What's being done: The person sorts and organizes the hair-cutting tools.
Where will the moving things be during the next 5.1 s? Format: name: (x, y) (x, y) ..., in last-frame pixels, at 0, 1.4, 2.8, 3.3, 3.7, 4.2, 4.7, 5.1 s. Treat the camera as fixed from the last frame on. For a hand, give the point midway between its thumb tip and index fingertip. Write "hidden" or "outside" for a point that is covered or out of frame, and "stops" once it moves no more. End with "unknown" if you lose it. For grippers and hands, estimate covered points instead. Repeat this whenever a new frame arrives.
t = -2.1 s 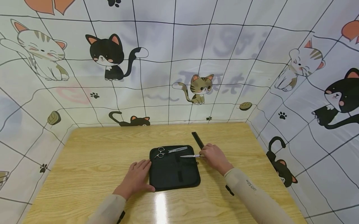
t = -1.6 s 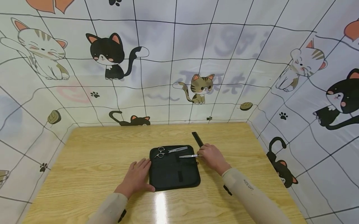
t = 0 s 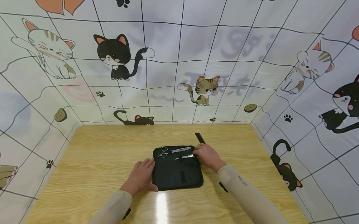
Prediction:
silver hair-cutting scissors: (188, 157) (183, 158) (179, 158) stops
right hand: (198, 156) (190, 158) (186, 158) stops

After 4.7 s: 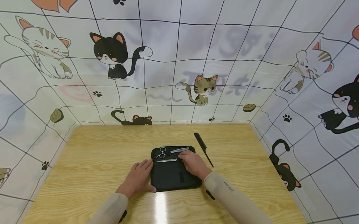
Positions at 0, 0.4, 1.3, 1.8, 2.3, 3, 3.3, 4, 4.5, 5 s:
left hand: (157, 177) (157, 177) (154, 174) (152, 169) stops
right hand: (182, 159) (184, 158) (203, 154) (208, 154) (208, 155) (208, 154) (209, 154) (214, 157) (213, 152) (210, 151)

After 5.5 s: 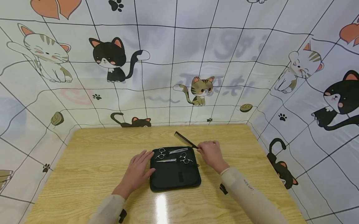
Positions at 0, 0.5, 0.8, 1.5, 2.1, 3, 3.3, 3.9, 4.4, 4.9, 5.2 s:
black tail comb: (192, 145) (179, 152) (174, 156) (171, 163) (171, 164) (168, 167) (166, 168) (160, 171) (156, 173) stops
left hand: (156, 161) (161, 160) (163, 160) (166, 165) (166, 167) (158, 169) (156, 170) (150, 172) (147, 175) stops
right hand: (200, 150) (190, 156) (186, 160) (180, 165) (179, 166) (191, 158) (193, 162) (196, 168) (196, 171) stops

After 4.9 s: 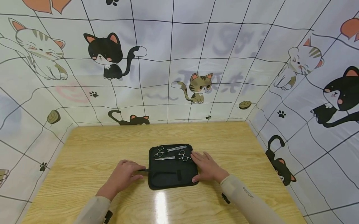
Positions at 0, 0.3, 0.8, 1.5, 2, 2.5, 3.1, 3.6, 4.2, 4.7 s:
black tail comb: (154, 172) (155, 172) (158, 172) (161, 171) (165, 170) (170, 171) stops
left hand: (146, 173) (147, 174) (149, 175) (153, 172) (157, 173) (163, 173) stops

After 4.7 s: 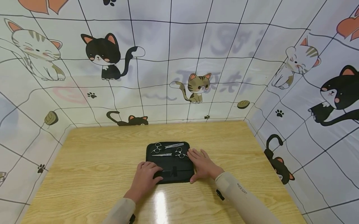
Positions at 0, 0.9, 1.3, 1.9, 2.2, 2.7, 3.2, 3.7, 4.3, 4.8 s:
left hand: (164, 174) (153, 174) (152, 172) (149, 164) (148, 162) (147, 159) (148, 155) stops

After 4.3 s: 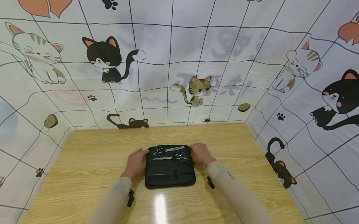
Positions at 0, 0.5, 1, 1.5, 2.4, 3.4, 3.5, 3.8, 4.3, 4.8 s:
left hand: (149, 156) (149, 156) (148, 151) (148, 149) (149, 152) (149, 153) (149, 155) (149, 159) (149, 166) (149, 173)
right hand: (192, 152) (193, 150) (191, 147) (191, 147) (191, 147) (190, 148) (190, 151) (190, 155) (190, 161) (191, 167)

